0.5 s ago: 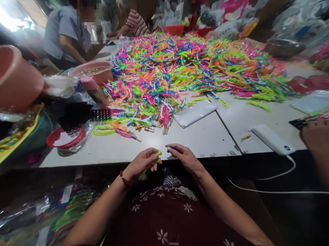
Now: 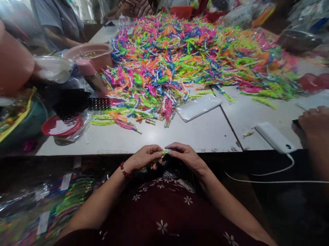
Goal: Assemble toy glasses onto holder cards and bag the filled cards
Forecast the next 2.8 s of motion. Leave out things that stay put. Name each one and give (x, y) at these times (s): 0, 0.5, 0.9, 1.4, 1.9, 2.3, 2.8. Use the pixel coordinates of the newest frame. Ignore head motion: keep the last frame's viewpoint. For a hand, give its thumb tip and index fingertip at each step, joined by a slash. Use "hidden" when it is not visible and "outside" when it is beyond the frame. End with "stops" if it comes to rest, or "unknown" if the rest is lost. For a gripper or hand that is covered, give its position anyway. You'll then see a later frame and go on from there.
yellow-green toy glasses: (163, 154) (164, 156) (158, 157) (124, 143) (118, 136) (125, 142) (126, 149)
orange toy glasses: (120, 118) (120, 118) (120, 118) (120, 118) (120, 124) (120, 127) (120, 127)
lime green toy glasses: (102, 122) (102, 122) (102, 122) (106, 122) (116, 126) (114, 132) (130, 133)
left hand: (166, 153)/(164, 156) (166, 156)/(163, 160) (161, 156)/(157, 160) (100, 126)/(100, 115) unknown
right hand: (169, 152)/(166, 149) (169, 154)/(166, 153) (162, 154)/(158, 155) (141, 132)/(137, 131) (132, 123)/(130, 121) (136, 130)/(134, 128) (142, 135)/(141, 129)

